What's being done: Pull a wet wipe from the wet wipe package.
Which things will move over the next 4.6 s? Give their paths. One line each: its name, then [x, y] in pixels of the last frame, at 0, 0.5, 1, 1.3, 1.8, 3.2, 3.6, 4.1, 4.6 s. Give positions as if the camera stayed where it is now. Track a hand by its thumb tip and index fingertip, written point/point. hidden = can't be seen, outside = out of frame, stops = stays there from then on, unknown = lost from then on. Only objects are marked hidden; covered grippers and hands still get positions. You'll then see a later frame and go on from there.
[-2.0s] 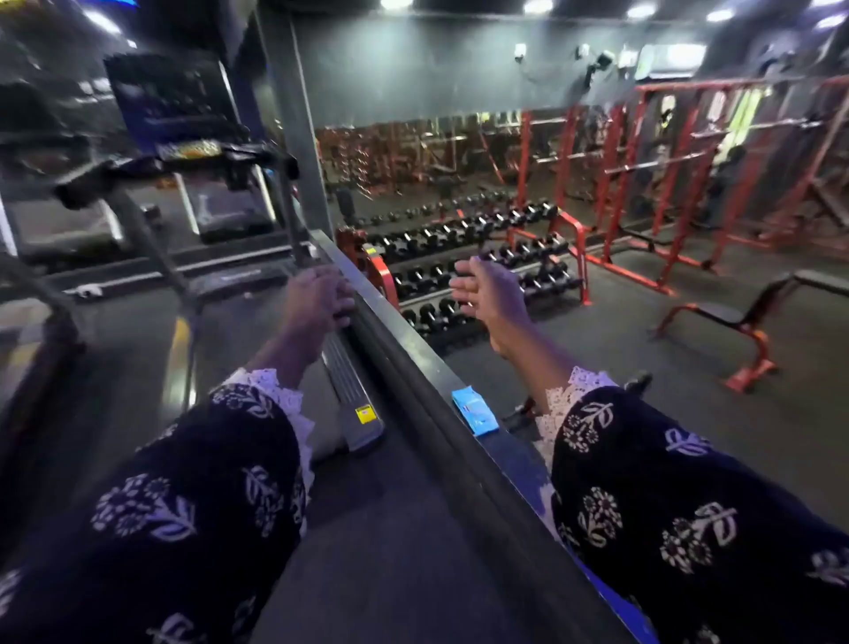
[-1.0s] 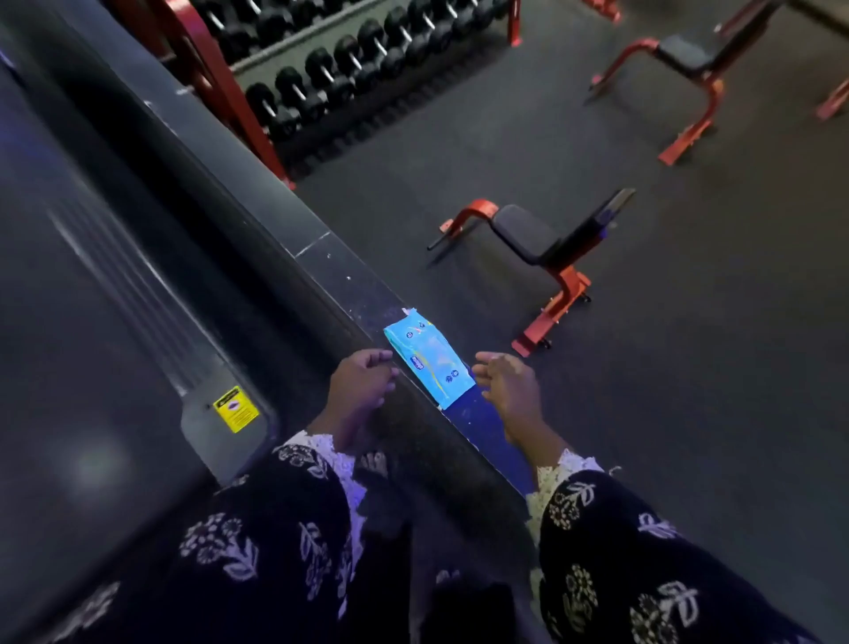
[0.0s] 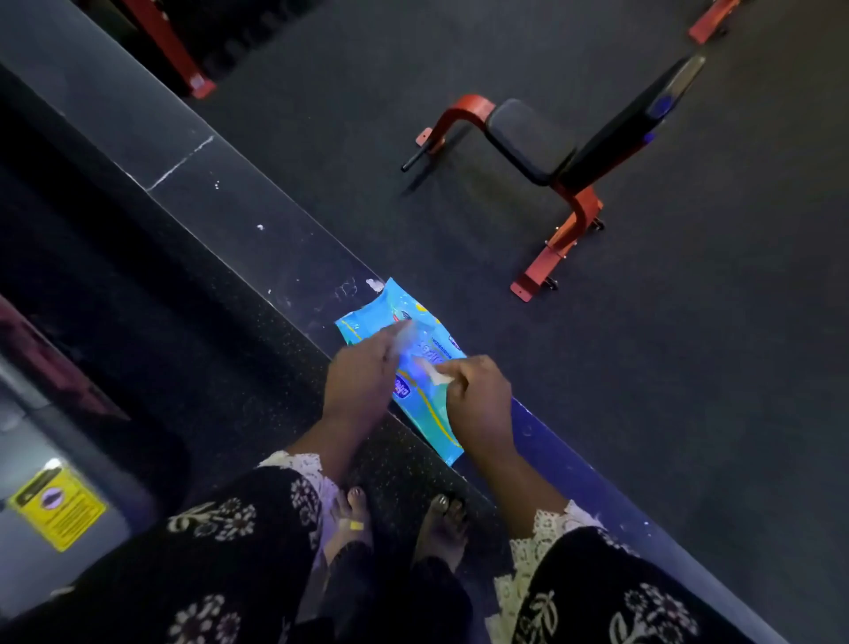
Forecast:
blue wet wipe package: [414, 368] [408, 362] [410, 359] [419, 377] [421, 374] [421, 374] [421, 374] [421, 374] [438, 384]
white wet wipe: [435, 373] [433, 373] [431, 374] [454, 389] [473, 382] [432, 390] [446, 392] [384, 414] [354, 425]
left hand: [399, 343]/[406, 324] [387, 321]/[378, 347] [396, 327]/[382, 359] [395, 342]/[395, 352] [467, 392]/[456, 402] [420, 368]/[433, 390] [423, 375]/[428, 378] [341, 361]/[353, 364] [448, 415]/[445, 351]
right hand: [460, 385]/[437, 375] [431, 400]/[431, 383] [454, 374]/[446, 376] [498, 389]/[486, 382] [509, 375]/[497, 368] [437, 384]/[445, 379] [479, 395]/[473, 400] [473, 417]/[485, 429] [481, 426]/[475, 409]

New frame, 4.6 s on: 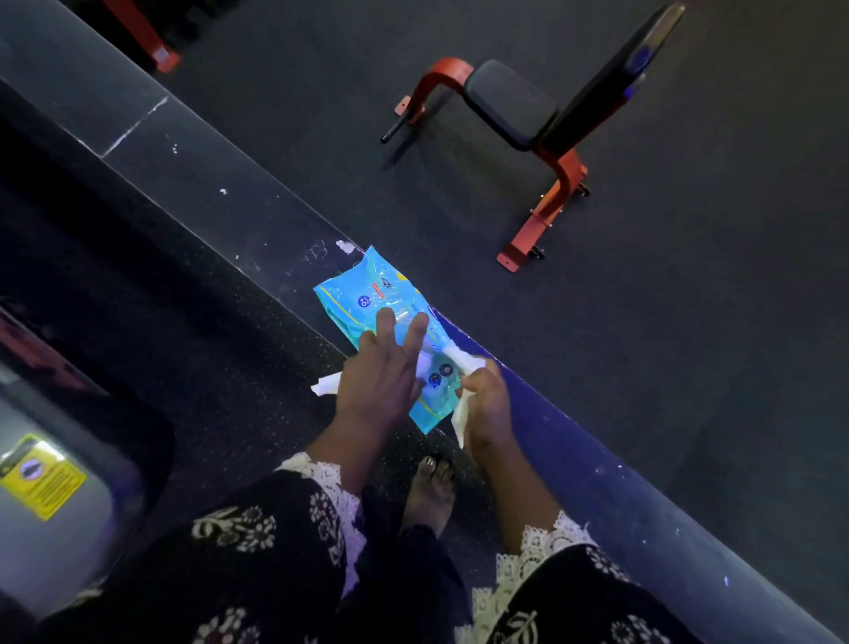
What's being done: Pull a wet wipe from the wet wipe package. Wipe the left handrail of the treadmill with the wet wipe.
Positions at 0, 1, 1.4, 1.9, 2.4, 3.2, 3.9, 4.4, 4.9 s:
blue wet wipe package: [401, 332] [409, 321] [411, 324] [405, 325] [368, 361] [368, 361] hidden hidden hidden
white wet wipe: [328, 385] [371, 368] [374, 366] [303, 405] [340, 404] hidden hidden hidden hidden
left hand: [422, 372]/[416, 309] [370, 330]/[368, 340] [371, 327]/[375, 340] [401, 403]/[420, 339] [344, 339]/[325, 291] unknown
right hand: [452, 378]/[447, 363] [397, 379]/[397, 354] [383, 402]/[396, 347] [423, 386]/[426, 335] [355, 352]/[330, 380] unknown

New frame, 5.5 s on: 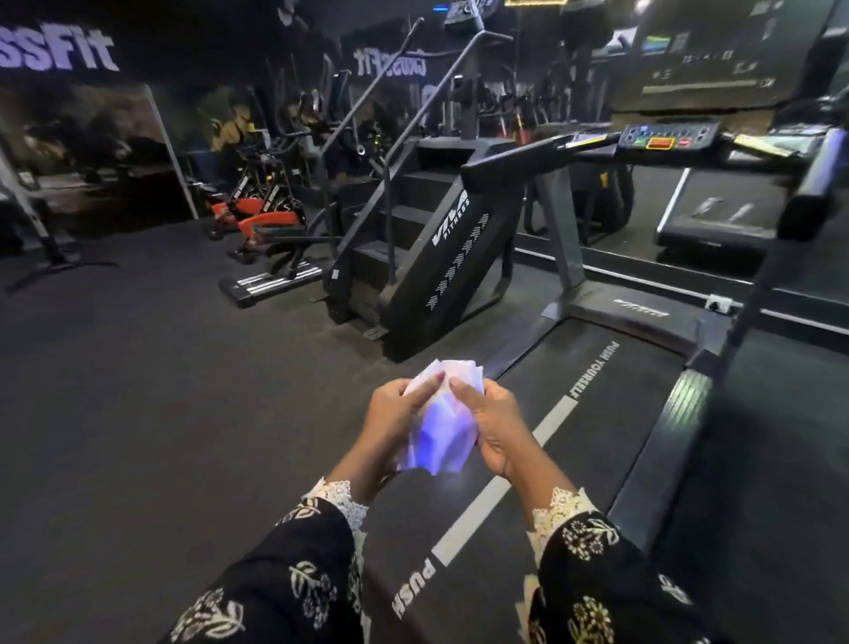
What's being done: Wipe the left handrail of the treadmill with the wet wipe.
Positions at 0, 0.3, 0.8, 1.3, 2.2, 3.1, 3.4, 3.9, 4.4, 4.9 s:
white wet wipe: [442, 418] [423, 347] [446, 308] [488, 183] [482, 144] [470, 160] [470, 163] [481, 161] [478, 195] [468, 190]
left hand: [440, 380]/[440, 403] [412, 322]/[417, 330] [442, 303]/[439, 306] [494, 184]/[498, 179] [478, 147]/[476, 139] [457, 164]/[463, 164] [458, 162]/[463, 164] [470, 164]/[466, 168] stops
right hand: [451, 388]/[449, 389] [432, 341]/[435, 336] [459, 299]/[461, 299] [500, 180]/[499, 176] [485, 139]/[483, 131] [473, 166]/[465, 159] [471, 171]/[464, 161] [462, 160]/[485, 163] [485, 184]/[477, 191] [481, 183]/[475, 180]

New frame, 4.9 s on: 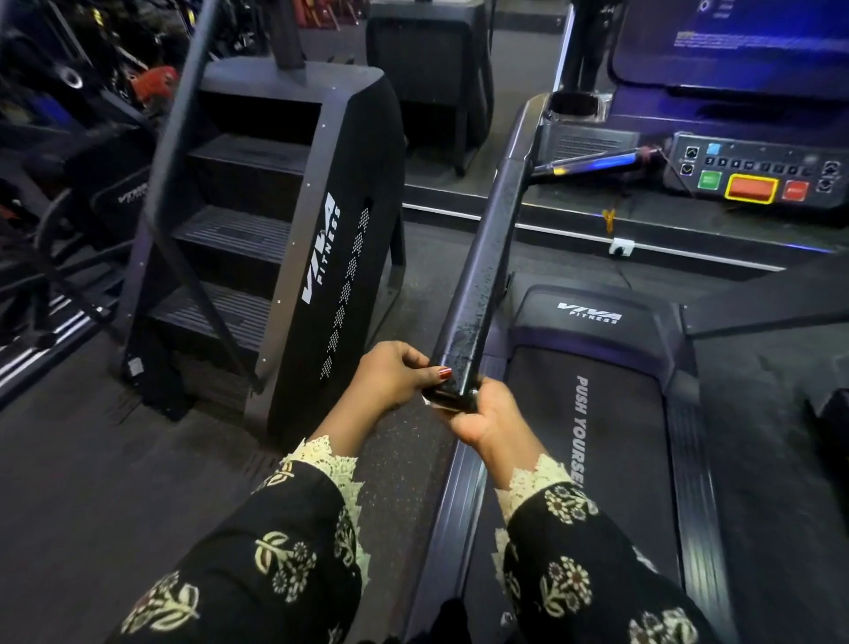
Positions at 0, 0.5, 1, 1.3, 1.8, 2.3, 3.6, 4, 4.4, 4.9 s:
white wet wipe: [444, 405] [480, 328] [472, 332] [468, 334] [460, 338] [476, 337] [493, 319] [493, 293] [477, 299] [446, 309]
left hand: [445, 374]/[430, 370] [436, 368]/[438, 381] [376, 352]/[409, 383] [375, 350]/[412, 380] [435, 329]/[460, 350] [438, 321]/[446, 342] [435, 319]/[440, 358] [430, 320]/[432, 360] [423, 328]/[419, 357] [406, 335]/[439, 354]
right hand: [469, 378]/[449, 366] [467, 348]/[474, 320] [405, 382]/[430, 380] [410, 378]/[429, 377] [462, 361]/[457, 337] [474, 349]/[483, 321] [496, 329]/[495, 311] [492, 311]/[496, 276] [490, 314]/[463, 300] [447, 294]/[447, 311]

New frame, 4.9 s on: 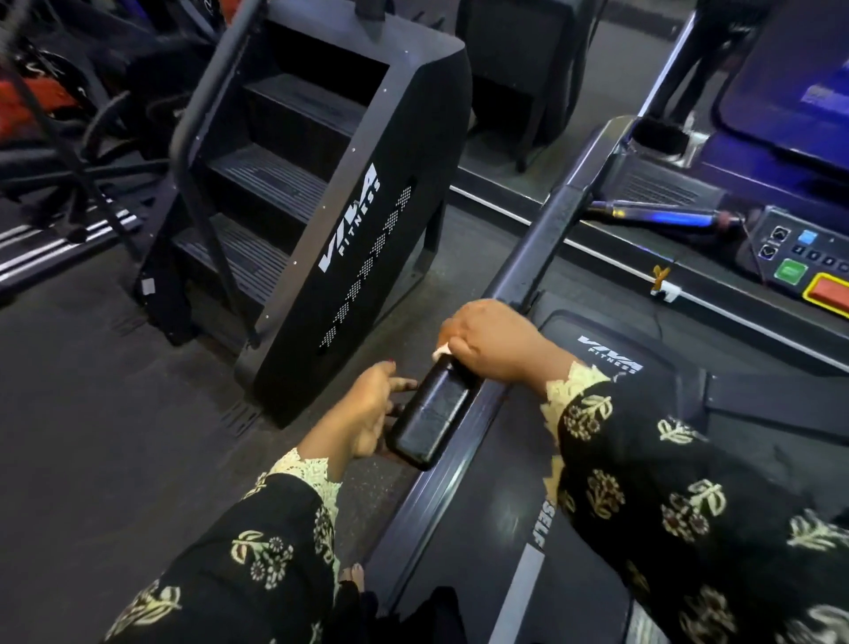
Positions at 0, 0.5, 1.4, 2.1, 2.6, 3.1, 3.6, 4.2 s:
white wet wipe: [442, 352] hidden hidden [528, 297] [510, 346] [529, 320] [525, 325] [515, 332]
left hand: [393, 364]/[423, 394] [374, 329]/[412, 383] [440, 286]/[481, 312] [477, 310]/[478, 317] [482, 314]/[472, 322] [483, 311]/[473, 319] [486, 304]/[476, 314] [486, 304]/[474, 320]
right hand: [445, 339]/[443, 350] [415, 384]/[428, 381] [454, 303]/[475, 314] [531, 310]/[529, 298] [488, 366]/[476, 359] [505, 335]/[495, 333] [531, 325]/[532, 314] [506, 326]/[508, 316]

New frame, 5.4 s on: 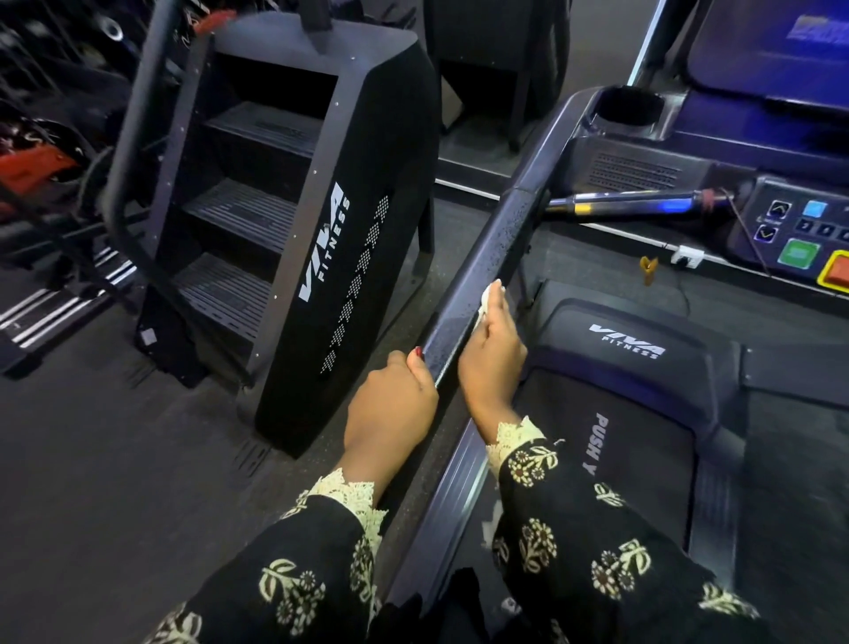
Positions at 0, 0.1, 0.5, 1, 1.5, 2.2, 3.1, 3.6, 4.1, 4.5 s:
white wet wipe: [487, 301] [459, 313] [429, 305] [419, 333] [420, 330] [421, 325] [487, 248] [509, 252] [504, 280] [480, 350]
left hand: [415, 346]/[410, 363] [415, 347]/[410, 363] [412, 347]/[412, 366] [403, 362]/[411, 381] [363, 349]/[373, 359] [322, 334]/[384, 353] [453, 332]/[420, 324] [467, 318]/[431, 303] [462, 310]/[441, 297] [461, 312]/[438, 299]
right hand: [487, 330]/[498, 288] [465, 347]/[451, 312] [435, 331]/[416, 323] [436, 327]/[413, 334] [396, 347]/[408, 346] [450, 339]/[406, 323] [473, 276]/[464, 253] [487, 276]/[507, 242] [482, 311]/[507, 281] [497, 319]/[457, 322]

